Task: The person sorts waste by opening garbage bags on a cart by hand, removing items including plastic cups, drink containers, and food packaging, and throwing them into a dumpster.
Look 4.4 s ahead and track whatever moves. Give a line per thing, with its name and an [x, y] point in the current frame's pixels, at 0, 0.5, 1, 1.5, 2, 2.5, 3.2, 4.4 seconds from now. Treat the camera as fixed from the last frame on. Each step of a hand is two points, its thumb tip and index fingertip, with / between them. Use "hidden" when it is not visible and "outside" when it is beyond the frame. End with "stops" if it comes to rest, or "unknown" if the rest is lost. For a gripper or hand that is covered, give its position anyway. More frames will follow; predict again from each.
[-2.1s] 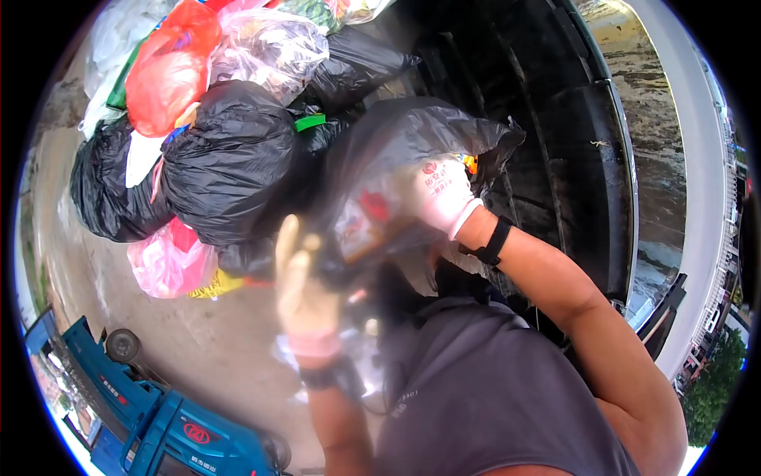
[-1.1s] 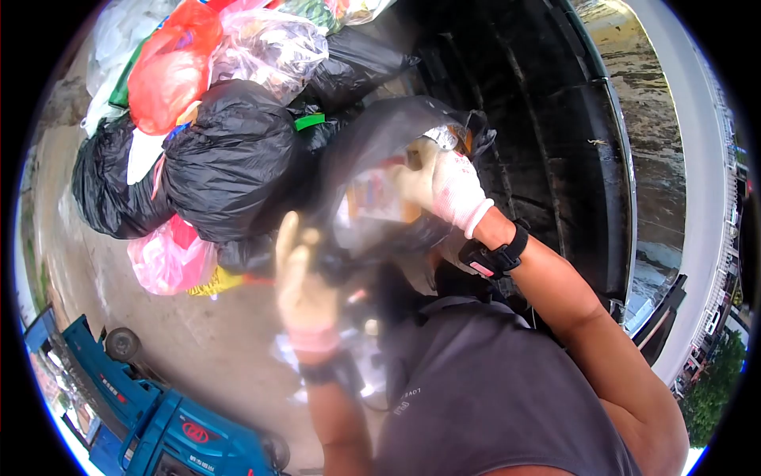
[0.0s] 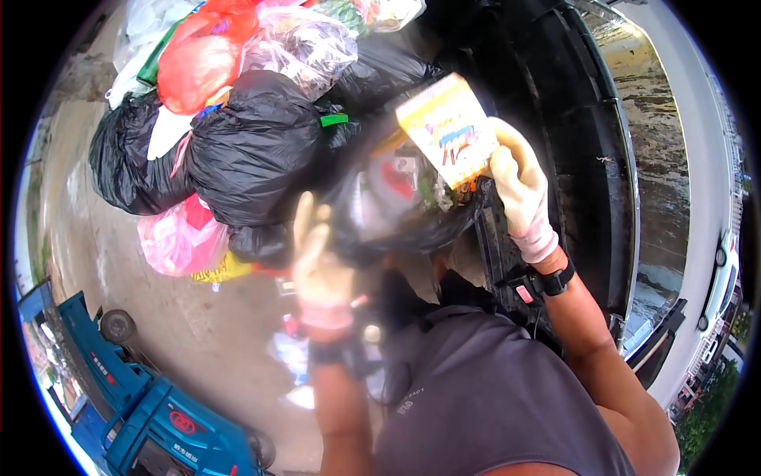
translucent black garbage bag: [398, 190] [410, 178] [407, 173] [401, 183] [430, 157] [408, 172] [385, 171] [387, 171]
orange and white food carton: [447, 130] [299, 398] stops
white plastic cup: hidden hidden hidden [414, 150] [324, 174] [250, 323] stops
orange and silver snack wrapper: [437, 137] [445, 144] [448, 143] [444, 145] [441, 146] [439, 148] [418, 144] [425, 123]
left hand: [317, 237]/[305, 196] [319, 233]/[291, 198] [313, 239]/[309, 216] [303, 229]/[291, 187] [311, 232]/[299, 188] [305, 234]/[285, 193] [299, 231]/[279, 196] [299, 224]/[286, 182]
right hand: [495, 153]/[488, 130] [420, 190]/[406, 180] [377, 205]/[367, 194] [417, 170]/[418, 145] [371, 206]/[366, 163] [364, 201]/[354, 192] [360, 183]/[363, 177] [385, 214]/[375, 157]

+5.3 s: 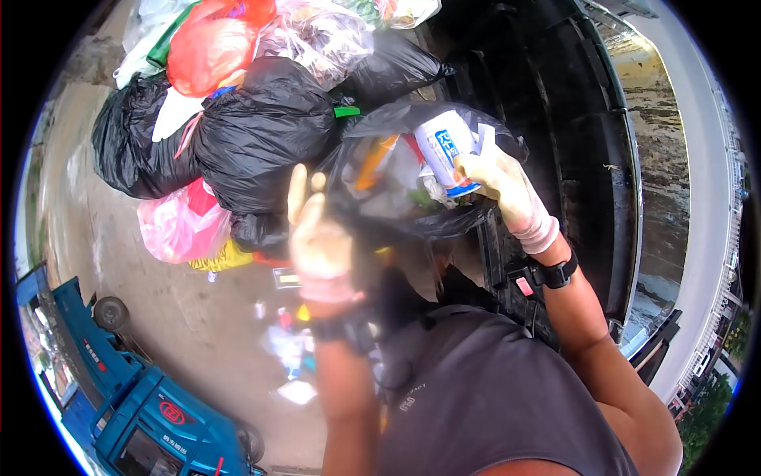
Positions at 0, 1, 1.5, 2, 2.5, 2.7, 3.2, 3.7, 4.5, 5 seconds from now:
translucent black garbage bag: [410, 173] [416, 171] [413, 169] [416, 173] [411, 179] [411, 179] [407, 180] [419, 175] [411, 157] [434, 172]
white and blue drink can: [448, 152] [160, 339] stops
white and green drink carton: hidden hidden hidden hidden hidden hidden [421, 206] [461, 205] [441, 196] [390, 192]
orange and silver snack wrapper: hidden [458, 136] [451, 131] [454, 145] [446, 141] [441, 144] [452, 134] [455, 142] [444, 141] [440, 166]
left hand: [318, 213]/[299, 169] [315, 206]/[291, 173] [315, 206]/[294, 168] [315, 210]/[300, 169] [312, 215]/[301, 173] [313, 219]/[302, 175] [312, 216]/[293, 182] [317, 216]/[306, 174] [426, 195]/[408, 178] [364, 187]/[369, 159]
right hand: [466, 171]/[453, 167] [415, 179]/[412, 144] [419, 176]/[417, 140] [410, 173]/[415, 153] [402, 171]/[410, 152] [397, 190]/[407, 163] [435, 181]/[436, 151] [468, 181]/[473, 181] [459, 165]/[457, 184] [470, 173]/[479, 165]

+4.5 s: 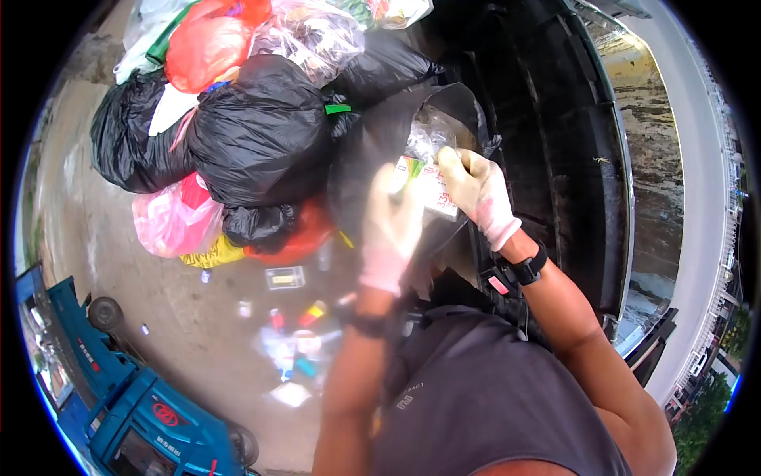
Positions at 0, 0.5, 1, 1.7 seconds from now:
translucent black garbage bag: [398, 149] [422, 164] [424, 148] [400, 175]
white and green drink carton: [428, 187] [378, 184] [395, 182] [301, 287]
orange and silver snack wrapper: [430, 133] [427, 159] [424, 141] [429, 174]
left hand: [412, 184]/[395, 170] [352, 179]/[358, 152] [356, 176]/[356, 142] [274, 290]/[263, 256]
right hand: [446, 156]/[444, 176] [457, 165]/[466, 158] [452, 181]/[460, 155] [489, 154]/[489, 146]

